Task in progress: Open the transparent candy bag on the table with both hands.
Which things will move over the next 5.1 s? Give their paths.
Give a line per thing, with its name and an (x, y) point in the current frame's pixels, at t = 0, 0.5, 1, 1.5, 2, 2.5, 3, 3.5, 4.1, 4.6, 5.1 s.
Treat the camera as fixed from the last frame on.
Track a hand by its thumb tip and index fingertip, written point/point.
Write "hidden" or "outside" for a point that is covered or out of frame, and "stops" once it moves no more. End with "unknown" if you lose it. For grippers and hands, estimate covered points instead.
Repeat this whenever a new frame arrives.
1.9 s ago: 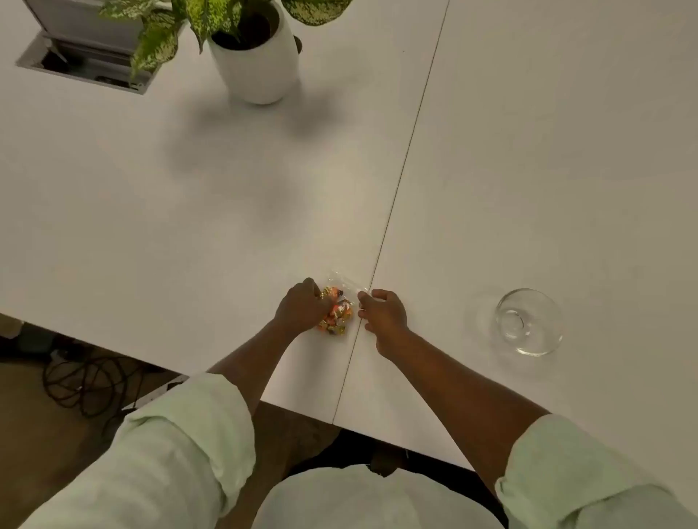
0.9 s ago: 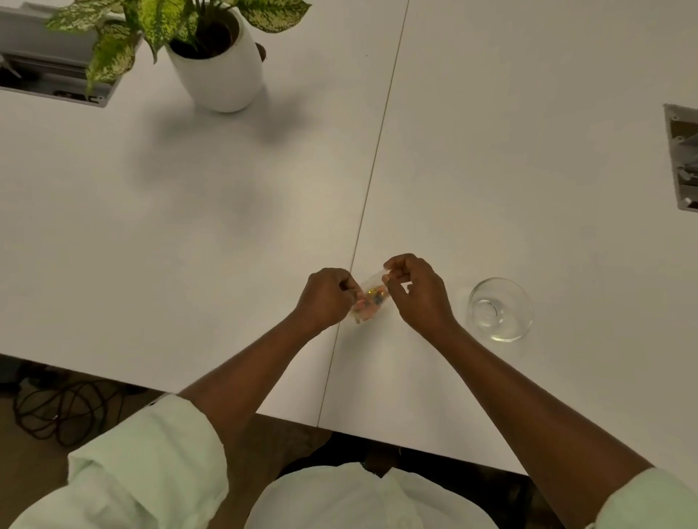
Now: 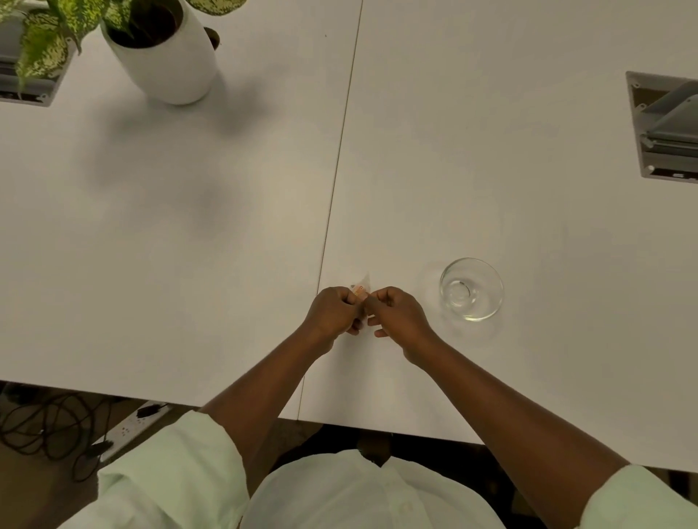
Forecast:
orange and gold wrapped candies: (360, 297) (357, 297) hidden hidden hidden (364, 310) (362, 297) (362, 305) (367, 311) (367, 302) (364, 301)
left hand: (361, 310)/(360, 313) (369, 307)/(361, 312) (360, 305)/(366, 319) (357, 310)/(358, 324) (353, 308)/(352, 324) (348, 305)/(347, 321) (357, 302)/(352, 316) (349, 309)/(343, 318) (358, 292)/(359, 299) (348, 287)/(346, 290) (348, 288)/(345, 292)
right hand: (364, 294)/(369, 302) (377, 300)/(369, 305) (366, 302)/(374, 323) (370, 305)/(379, 323) (370, 304)/(379, 320) (371, 298)/(383, 316) (367, 302)/(371, 318) (380, 305)/(392, 316) (373, 292)/(373, 292) (388, 289)/(385, 287) (359, 319)/(368, 293)

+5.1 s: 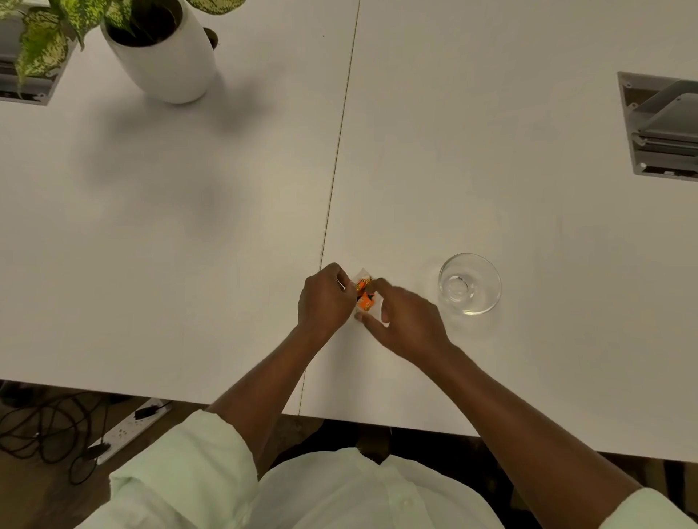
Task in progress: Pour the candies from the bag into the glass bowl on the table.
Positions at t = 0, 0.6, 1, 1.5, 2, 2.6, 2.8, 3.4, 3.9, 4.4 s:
transparent plastic candy bag: (364, 294) (379, 305) (405, 305) (442, 298) (451, 293) stops
orange and gold wrapped candies: (364, 296) (374, 313) (402, 308) (436, 299) (444, 293) (442, 290) (441, 289) (444, 289) (447, 288) (455, 287)
left hand: (348, 283)/(346, 286) (349, 277)/(350, 289) (383, 307)/(390, 310) (404, 297)/(412, 300) (411, 290)/(415, 294) (407, 279)/(413, 284) (406, 278)/(412, 283) (403, 279)/(408, 283) stops
right hand: (359, 313)/(368, 287) (389, 303)/(390, 314) (435, 292)/(423, 303) (483, 282)/(473, 299) (491, 285)/(482, 299) (485, 291)/(476, 304) stops

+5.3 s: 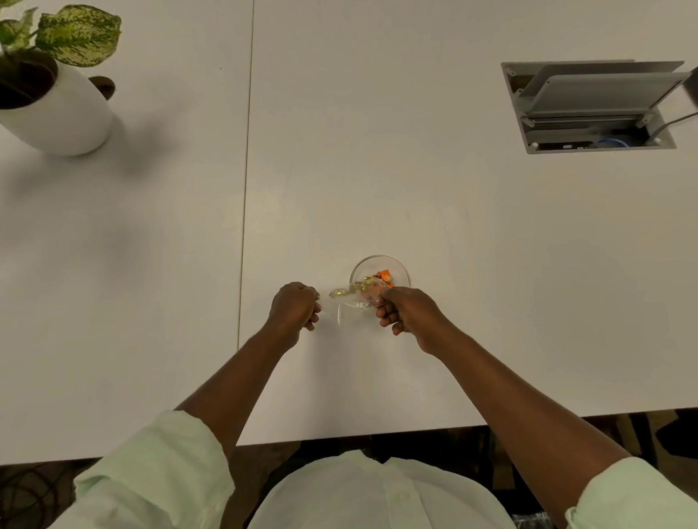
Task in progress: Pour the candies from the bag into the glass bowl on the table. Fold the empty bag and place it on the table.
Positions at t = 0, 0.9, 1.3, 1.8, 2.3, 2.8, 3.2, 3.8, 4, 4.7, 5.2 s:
transparent plastic candy bag: (351, 299) (351, 296) (352, 295) (355, 289) (354, 279) (330, 293) (301, 308) (249, 324) (227, 328) (199, 342) (202, 339)
left hand: (309, 297)/(318, 300) (309, 288)/(318, 291) (312, 286)/(321, 288) (315, 271)/(324, 274) (343, 252)/(330, 280) (303, 280)/(284, 278) (296, 290)/(296, 276) (235, 304)/(233, 301) (202, 305)/(200, 310) (175, 369)/(163, 381) (187, 354)/(174, 367)
right hand: (383, 296)/(377, 307) (386, 295)/(377, 306) (385, 294)/(377, 305) (384, 290)/(377, 304) (388, 285)/(373, 290) (363, 293)/(360, 280) (316, 295)/(303, 277) (259, 307)/(256, 310) (243, 308)/(242, 309) (212, 317)/(216, 313) (223, 307)/(236, 286)

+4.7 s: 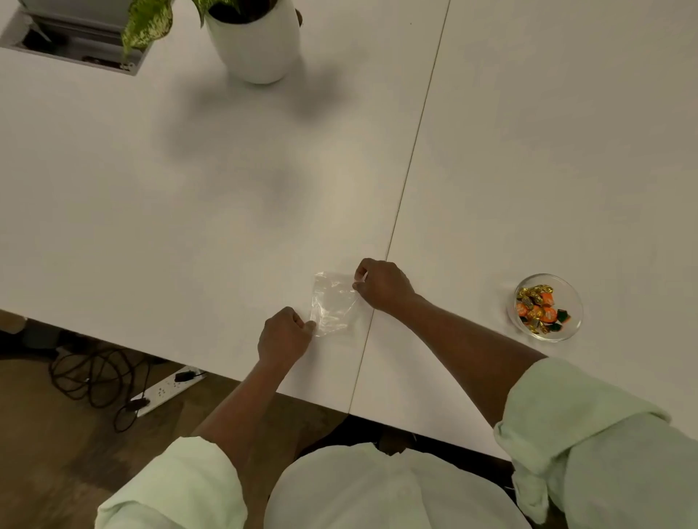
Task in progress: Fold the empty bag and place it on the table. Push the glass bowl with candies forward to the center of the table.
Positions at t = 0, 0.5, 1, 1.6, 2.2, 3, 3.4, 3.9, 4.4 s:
orange and gold wrapped candies: (541, 309) (541, 309) (541, 309) (541, 309) (545, 296) (584, 139) (578, 78) (550, 80) (547, 85)
small glass bowl: (548, 308) (548, 308) (548, 308) (545, 308) (548, 293) (587, 134) (583, 71) (554, 75) (550, 80)
left hand: (311, 322)/(300, 330) (329, 312)/(316, 320) (464, 299)/(445, 304) (532, 302)/(504, 309) (524, 282)/(503, 294) (562, 124)/(538, 140) (555, 62)/(533, 83) (532, 65)/(513, 84) (532, 70)/(512, 91)
right hand: (358, 283)/(360, 281) (375, 278)/(387, 260) (503, 266)/(515, 254) (576, 309)/(576, 316) (583, 300)/(574, 318) (628, 138)/(613, 163) (616, 73)/(609, 99) (585, 73)/(578, 97) (578, 78)/(572, 101)

